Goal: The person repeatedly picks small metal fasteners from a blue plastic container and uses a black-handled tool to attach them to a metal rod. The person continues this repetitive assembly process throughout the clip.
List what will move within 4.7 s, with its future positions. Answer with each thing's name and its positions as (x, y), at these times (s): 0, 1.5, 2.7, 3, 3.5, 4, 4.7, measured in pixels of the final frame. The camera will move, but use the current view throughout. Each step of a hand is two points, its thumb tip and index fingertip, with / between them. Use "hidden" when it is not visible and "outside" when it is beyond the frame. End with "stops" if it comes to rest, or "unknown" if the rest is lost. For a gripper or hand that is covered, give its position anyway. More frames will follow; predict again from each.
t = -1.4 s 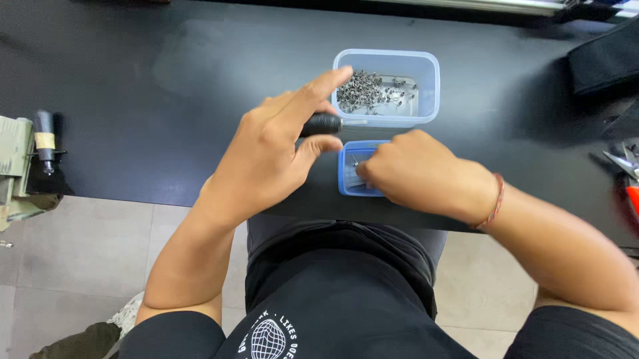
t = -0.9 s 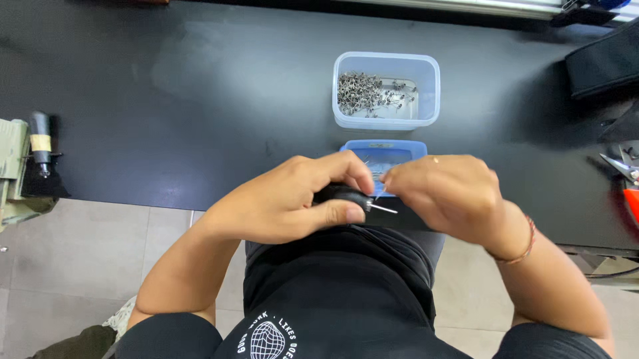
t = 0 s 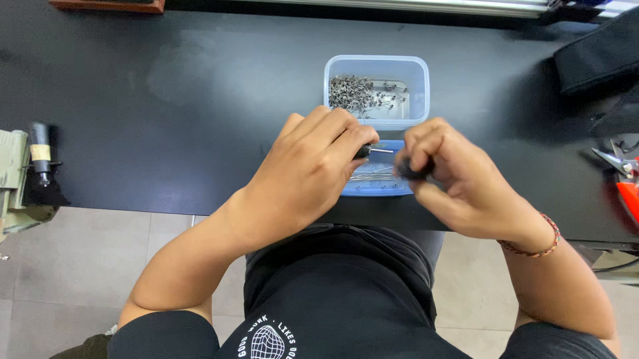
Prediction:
black-handled tool with thin metal rod: (360, 151) (370, 155) (351, 147) (365, 153) (307, 102) (315, 155) (355, 191)
short black oval winding tool: (415, 168) (407, 158) (402, 156) (403, 156) hidden hidden hidden
left hand: (358, 159)/(368, 144) (367, 146)/(396, 109) (357, 150)/(386, 138) (353, 135)/(390, 104) (320, 119)/(324, 58) (326, 171)/(345, 127) (371, 208)/(387, 189)
right hand: (416, 179)/(421, 172) (426, 129)/(419, 198) (426, 142)/(396, 143) (389, 176)/(402, 144) (370, 188)/(380, 176) (378, 173)/(391, 167) (393, 177)/(385, 180)

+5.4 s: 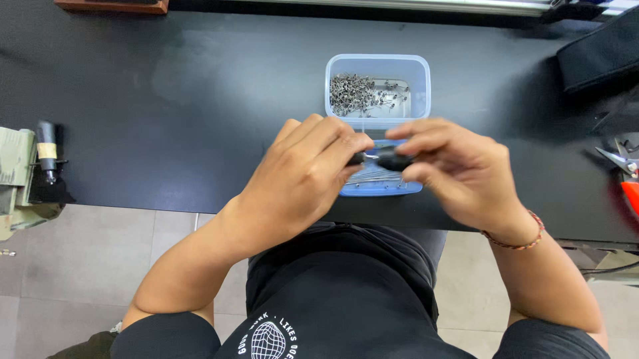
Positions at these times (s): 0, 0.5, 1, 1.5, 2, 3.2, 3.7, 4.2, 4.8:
black-handled tool with thin metal rod: (355, 158) (362, 159) (351, 154) (349, 152) (349, 152) (322, 126) (320, 168) (348, 188) (354, 156)
short black oval winding tool: (394, 160) (402, 162) (399, 159) (398, 159) (399, 157) hidden hidden hidden (421, 173)
thin metal wire pin: (363, 135) (385, 174) (380, 165) (374, 157) (375, 156) hidden hidden hidden hidden
thin metal wire pin: hidden hidden hidden hidden hidden hidden hidden (385, 163) (363, 137)
left hand: (355, 160)/(364, 148) (370, 168)/(371, 148) (366, 152)/(378, 145) (358, 148)/(378, 143) (355, 148)/(379, 139) (337, 142)/(342, 83) (327, 184)/(348, 151) (364, 208)/(368, 185) (353, 163)/(362, 147)
right hand: (402, 173)/(404, 154) (398, 184)/(396, 148) (398, 177)/(411, 146) (398, 174)/(409, 146) (397, 172)/(412, 142) (375, 179)/(384, 166) (380, 167)/(385, 161) (381, 176)/(378, 180) (425, 184)/(419, 177)

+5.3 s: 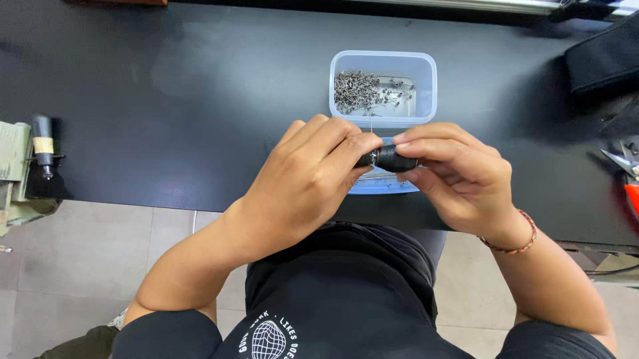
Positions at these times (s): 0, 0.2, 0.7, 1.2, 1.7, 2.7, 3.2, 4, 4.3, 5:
black-handled tool with thin metal rod: (363, 159) (365, 160) (346, 149) (354, 151) (360, 149) (363, 144) (315, 106) (352, 197) (357, 197) (366, 162)
short black oval winding tool: (396, 159) (396, 157) (397, 155) (407, 158) (412, 156) (418, 147) hidden hidden hidden (393, 162)
thin metal wire pin: (371, 135) (377, 161) (379, 179) hidden hidden (391, 145) hidden hidden hidden hidden
thin metal wire pin: hidden hidden hidden hidden hidden hidden hidden (377, 201) (377, 200) (369, 136)
left hand: (361, 161)/(372, 147) (362, 166)/(375, 147) (333, 147)/(379, 137) (342, 152)/(390, 141) (348, 153)/(400, 141) (381, 165)/(393, 70) (332, 117)/(332, 66) (367, 227)/(372, 197) (370, 215)/(386, 194) (372, 165)/(371, 150)
right hand: (406, 166)/(402, 150) (418, 168)/(396, 175) (419, 131)/(403, 200) (427, 127)/(417, 205) (434, 129)/(422, 199) (400, 164)/(415, 137) (398, 169)/(392, 172) (395, 180)/(395, 187) (404, 175)/(388, 183) (401, 184)/(404, 160)

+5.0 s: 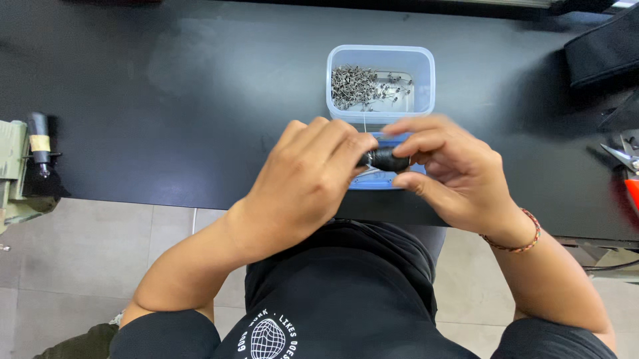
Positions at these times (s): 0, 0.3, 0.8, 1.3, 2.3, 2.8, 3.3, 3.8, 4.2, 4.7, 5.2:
black-handled tool with thin metal rod: (362, 160) (357, 161) (350, 153) (350, 152) (359, 155) (363, 146) (311, 102) (327, 170) (351, 195) (359, 165) (363, 157)
short black oval winding tool: (390, 160) (387, 160) (404, 159) (405, 158) (409, 158) (402, 149) hidden hidden hidden (433, 161) (396, 156)
thin metal wire pin: (365, 133) (367, 162) (378, 188) (379, 180) (382, 163) (378, 146) hidden hidden hidden hidden hidden
thin metal wire pin: hidden hidden hidden hidden hidden hidden hidden (366, 157) (374, 200) (371, 137) (372, 131)
left hand: (369, 162)/(368, 147) (362, 163)/(367, 149) (349, 146)/(391, 142) (348, 145)/(390, 139) (365, 148)/(399, 138) (356, 144)/(384, 90) (328, 115)/(327, 62) (337, 184)/(355, 158) (365, 218)/(371, 190) (359, 169)/(370, 159) (360, 160)/(373, 144)
right hand: (398, 181)/(402, 157) (409, 164)/(394, 158) (424, 131)/(417, 210) (424, 121)/(415, 195) (428, 123)/(428, 196) (387, 165)/(403, 135) (376, 177)/(386, 166) (386, 157)/(392, 150) (393, 178)/(390, 182) (440, 183)/(418, 171) (404, 168)/(404, 148)

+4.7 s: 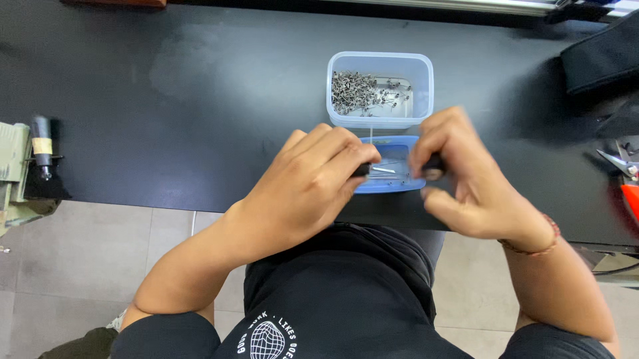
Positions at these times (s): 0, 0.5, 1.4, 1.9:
black-handled tool with thin metal rod: (359, 170) (364, 161) (371, 158) (375, 158)
short black oval winding tool: (432, 166) (395, 160) (406, 157) (409, 158)
thin metal wire pin: (371, 142) (372, 135) (382, 158) (384, 156)
left hand: (359, 173)/(370, 163) (360, 164)/(373, 148) (381, 151)/(389, 117) (365, 147)/(394, 122)
right hand: (439, 187)/(417, 176) (404, 172)/(403, 153) (403, 174)/(416, 140) (405, 173)/(421, 143)

